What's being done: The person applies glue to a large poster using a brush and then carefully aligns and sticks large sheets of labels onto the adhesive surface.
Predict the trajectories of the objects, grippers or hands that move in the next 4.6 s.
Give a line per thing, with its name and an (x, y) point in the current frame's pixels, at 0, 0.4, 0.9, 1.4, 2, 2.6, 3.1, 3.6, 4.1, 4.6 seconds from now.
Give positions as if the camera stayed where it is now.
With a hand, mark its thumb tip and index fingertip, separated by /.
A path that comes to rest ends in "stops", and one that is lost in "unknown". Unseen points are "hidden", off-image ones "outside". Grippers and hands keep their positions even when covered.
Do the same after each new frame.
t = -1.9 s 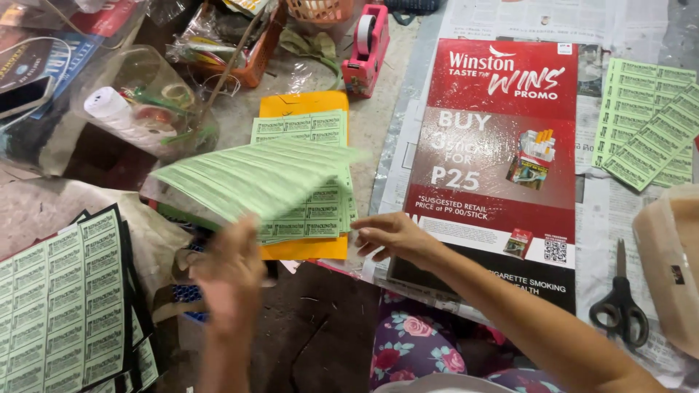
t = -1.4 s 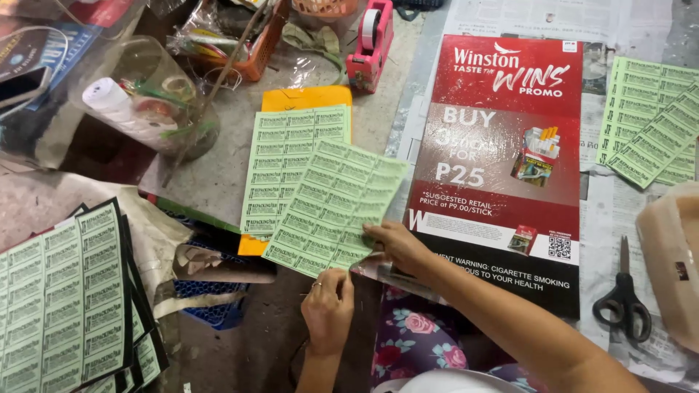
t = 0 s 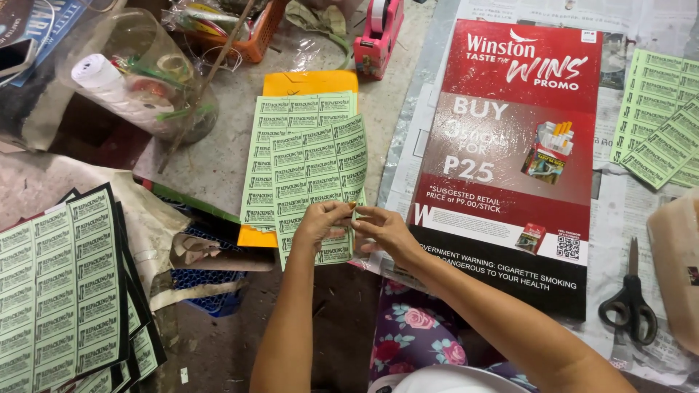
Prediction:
large green label sheet: (318, 190) (318, 189) (318, 190) (291, 152) (334, 221) (399, 189) (531, 81) (522, 70) (517, 69) (515, 71)
large green label sheet: hidden hidden hidden (319, 169) (299, 160) stops
left hand: (355, 207)/(352, 210) (356, 207)/(352, 210) (350, 209)/(351, 208) (305, 197)/(307, 194) (307, 284)/(318, 273) (332, 227)/(306, 207) (454, 91)/(450, 65) (454, 80)/(446, 64) (475, 65)/(463, 49) (499, 64)/(484, 44)
right hand: (349, 221)/(356, 208) (350, 222)/(358, 210) (360, 222)/(366, 214) (355, 192)/(361, 178) (387, 187)/(383, 202) (470, 168)/(462, 163) (600, 89)/(603, 78) (589, 64)/(591, 55) (576, 53)/(588, 38) (528, 56)/(545, 41)

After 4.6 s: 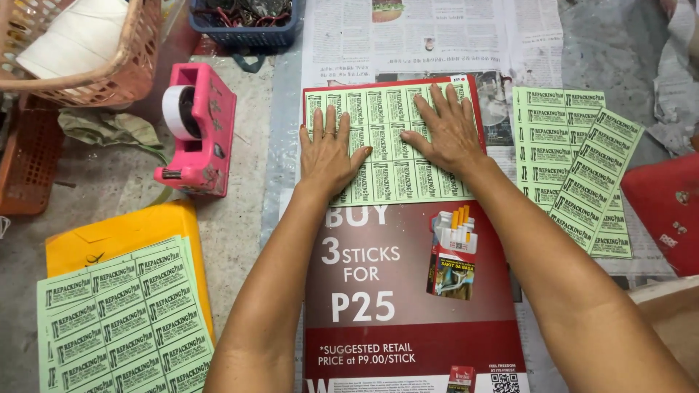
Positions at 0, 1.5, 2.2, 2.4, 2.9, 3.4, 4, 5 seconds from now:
large green label sheet: (133, 344) (133, 344) (133, 344) (133, 344) (133, 344) (140, 371) (147, 370) (157, 354)
left hand: (369, 143)/(346, 115) (345, 199)/(330, 137) (334, 204)/(327, 151) (343, 246)/(342, 199) unknown
right hand: (398, 131)/(416, 100) (365, 198)/(362, 150) (427, 157)/(437, 118) (368, 131)/(390, 100) (327, 123)/(336, 102) (461, 112)/(463, 94) (338, 379)/(313, 375) outside

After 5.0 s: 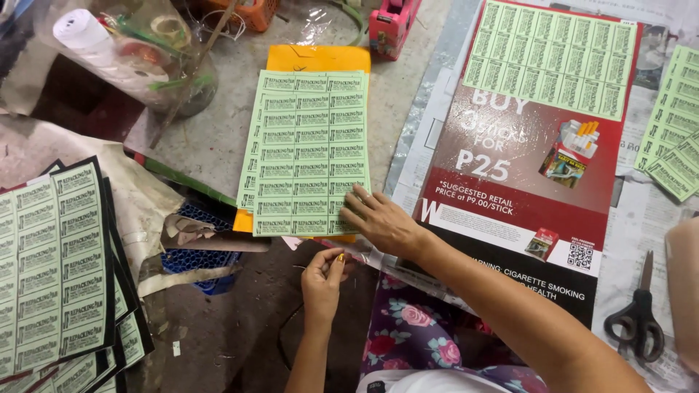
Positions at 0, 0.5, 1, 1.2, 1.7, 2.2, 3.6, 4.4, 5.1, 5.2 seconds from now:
large green label sheet: (312, 154) (309, 190) (395, 210) (469, 190) (530, 149) (534, 152) (518, 152) stops
left hand: (341, 259)/(345, 251) (310, 251)/(301, 253) (325, 260)/(301, 261) (387, 213)/(387, 205) (448, 153)/(441, 139) (447, 153)/(435, 129) (496, 144)/(479, 115) (493, 137)/(473, 106) (486, 117)/(468, 75) (489, 137)/(474, 96)
right hand: (357, 239)/(340, 211) (367, 240)/(365, 207) (498, 184)/(482, 166) (549, 199)/(546, 175) (594, 182)/(600, 160) (598, 183)/(602, 162) (540, 142)/(564, 122) stops

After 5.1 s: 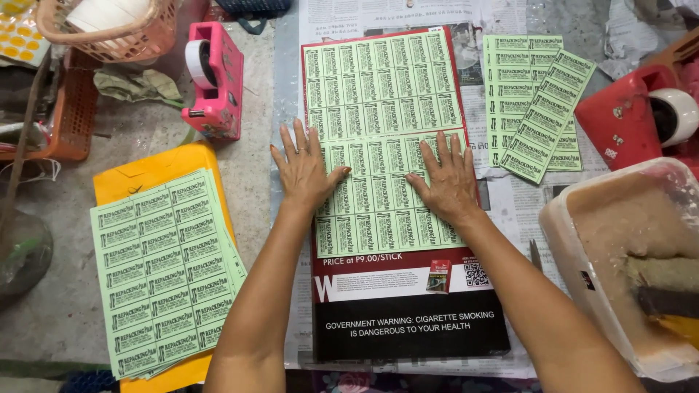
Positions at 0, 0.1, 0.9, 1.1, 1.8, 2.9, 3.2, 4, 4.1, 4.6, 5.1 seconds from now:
narrow green label strip: (548, 116) (548, 116) (548, 116) (548, 116) (548, 116) (548, 116) (548, 116) (548, 111) (546, 112) (554, 101) (508, 144)
left hand: (347, 166)/(313, 130) (357, 184)/(328, 149) (373, 197)/(357, 168) (388, 210)/(367, 173) (322, 228)/(315, 195) (310, 322)/(306, 308) (238, 348)/(224, 333) (230, 379)/(213, 368) (227, 382)/(211, 368) (263, 353)/(250, 336) (474, 173)/(495, 180)
right hand: (405, 176)/(421, 144) (405, 175)/(420, 144) (418, 200)/(425, 165) (452, 232)/(456, 189) (339, 251)/(331, 214) outside (585, 361)/(578, 335) (509, 184)/(531, 166) (513, 189)/(531, 168) (545, 145)/(543, 158) (483, 185)/(481, 181)

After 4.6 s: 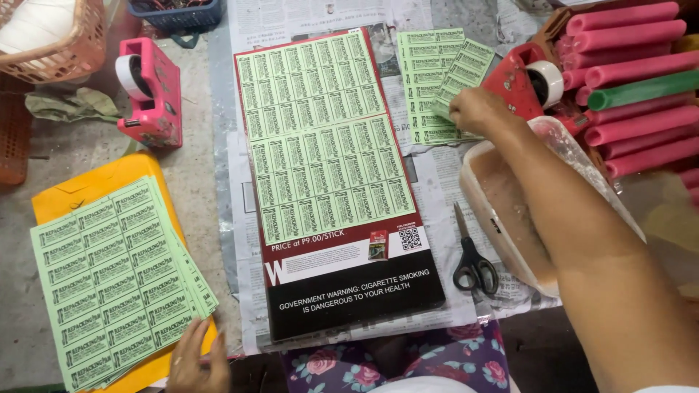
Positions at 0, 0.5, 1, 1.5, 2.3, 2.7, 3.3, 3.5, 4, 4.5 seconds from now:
narrow green label strip: (463, 79) (428, 119) (437, 118) (449, 111) (455, 109) (448, 112) (454, 108) (454, 108) (448, 114) (471, 49)
left hand: (220, 334)/(206, 320) (395, 143)/(419, 150) (423, 148)/(424, 143) (435, 154)/(440, 154) (445, 155)/(437, 131) (429, 139)/(430, 138) (441, 138)/(440, 128) (441, 139)/(439, 129) (433, 146)/(433, 139) (431, 172)/(433, 165)
right hand: (457, 115)/(457, 127) (405, 153)/(405, 151) (425, 146)/(420, 142) (423, 144)/(429, 129) (435, 139)/(438, 125) (439, 131)/(431, 129) (446, 138)/(440, 122) (446, 141)/(442, 123) (444, 137)/(437, 130) (542, 57)/(513, 41)

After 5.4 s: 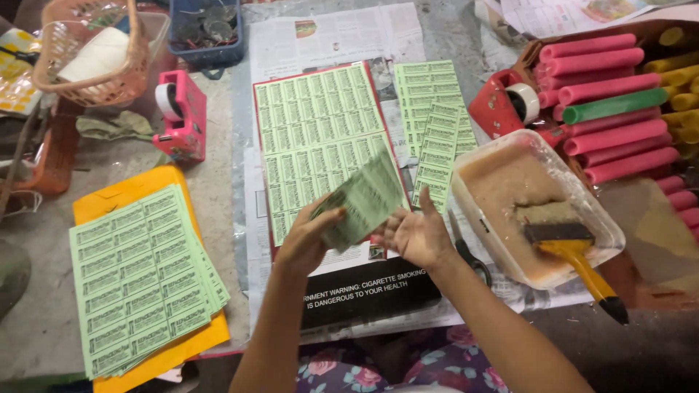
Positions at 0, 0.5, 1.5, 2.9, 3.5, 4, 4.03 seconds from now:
narrow green label strip: (360, 201) (348, 259) (345, 246) stops
left hand: (346, 209)/(355, 198) (285, 272)/(282, 268) (285, 255)/(270, 255) (312, 277)/(306, 260) (306, 274)/(300, 258) stops
right hand: (426, 180)/(397, 216) (417, 236)/(417, 232) (406, 231)/(408, 218) (398, 253)/(392, 238) stops

